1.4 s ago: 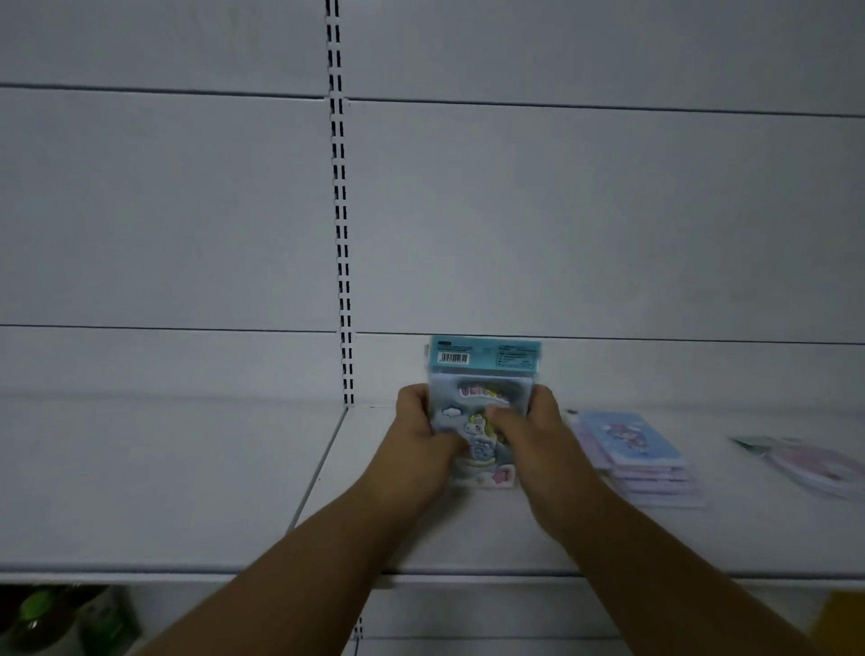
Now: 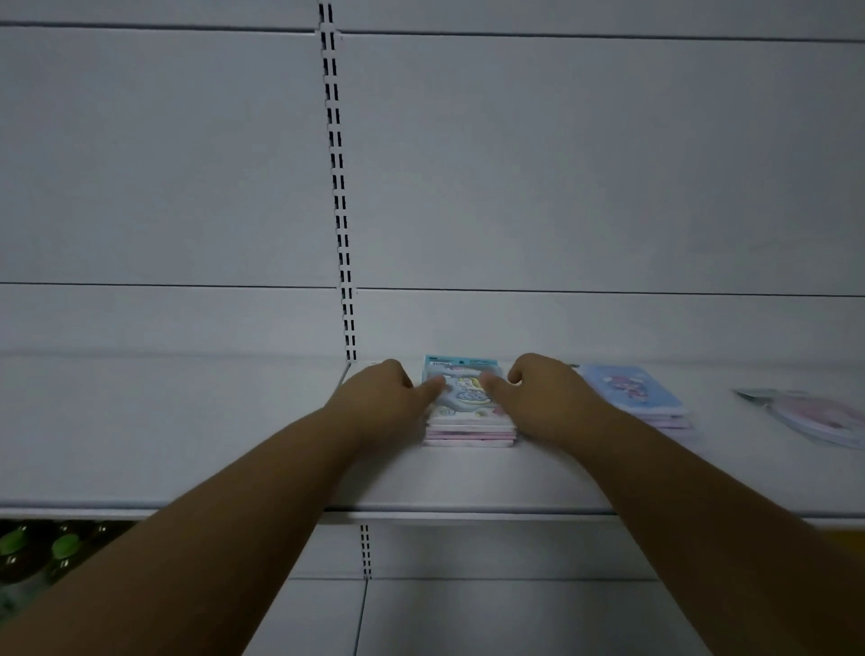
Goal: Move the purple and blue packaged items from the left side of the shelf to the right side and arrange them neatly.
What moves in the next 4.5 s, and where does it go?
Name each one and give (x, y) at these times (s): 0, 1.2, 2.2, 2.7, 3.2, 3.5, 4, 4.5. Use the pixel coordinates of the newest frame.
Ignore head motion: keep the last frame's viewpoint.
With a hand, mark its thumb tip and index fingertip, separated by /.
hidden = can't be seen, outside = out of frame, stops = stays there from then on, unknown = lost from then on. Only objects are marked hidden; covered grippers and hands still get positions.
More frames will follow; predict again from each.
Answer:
left hand: (447, 375)/(414, 400) (434, 434)/(406, 440) (432, 427)/(403, 437) (428, 408)/(402, 432) (491, 403)/(464, 413) (621, 378)/(602, 379) (627, 397)/(614, 386) (631, 416)/(617, 399)
right hand: (479, 371)/(506, 388) (499, 434)/(524, 442) (506, 425)/(524, 437) (508, 414)/(523, 433) (569, 389)/(585, 412) (675, 370)/(695, 395) (661, 393)/(655, 396) (658, 400)/(657, 368)

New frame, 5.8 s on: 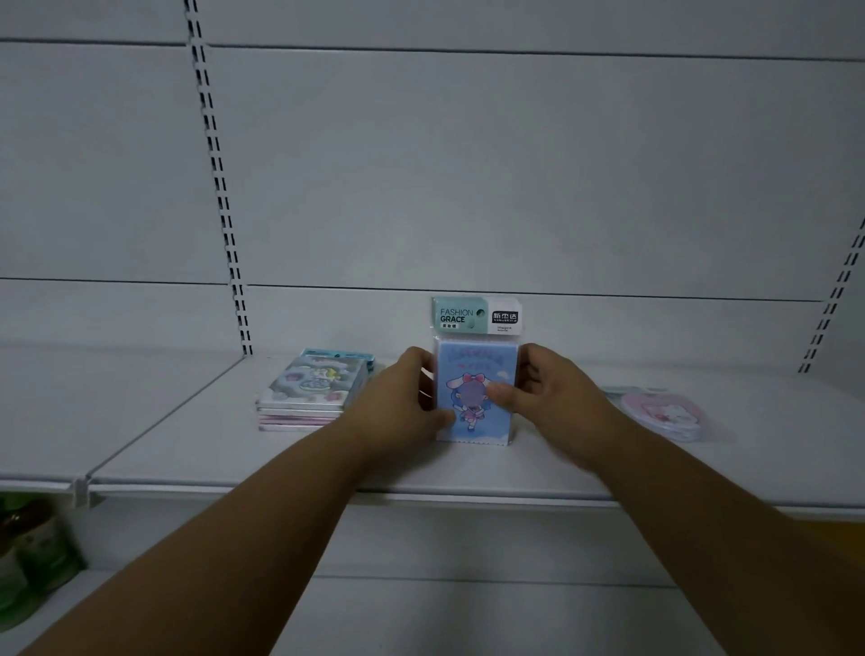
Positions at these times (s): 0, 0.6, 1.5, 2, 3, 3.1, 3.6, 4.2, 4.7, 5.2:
stack of blue and purple packaged notebooks: (474, 380) (480, 391) (477, 399) (477, 398) (476, 399) (476, 398) (477, 399) (460, 392) stops
left hand: (456, 411)/(442, 374) (458, 392)/(446, 394) (448, 414)/(432, 422) (445, 408)/(428, 416) (449, 419)/(431, 424) (450, 420)/(430, 424) (448, 398)/(432, 405) (546, 403)/(525, 399) (650, 423)/(625, 397) (652, 426)/(643, 409)
right hand: (485, 386)/(493, 365) (487, 373)/(499, 390) (507, 417)/(528, 433) (509, 412)/(527, 434) (503, 434)/(527, 441) (502, 433)/(528, 437) (510, 411)/(524, 422) (597, 384)/(604, 388) (701, 430)/(698, 408) (707, 430)/(693, 406)

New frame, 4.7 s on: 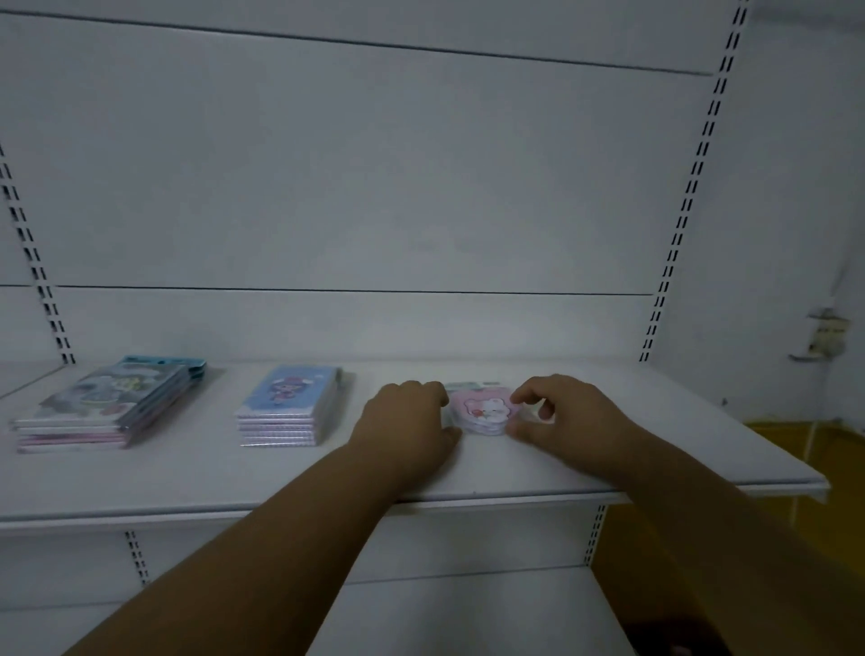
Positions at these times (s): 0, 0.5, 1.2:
left hand: (460, 420)/(447, 395) (462, 422)/(460, 406) (466, 425)/(459, 417)
right hand: (504, 425)/(509, 402) (514, 424)/(511, 400) (516, 425)/(526, 427)

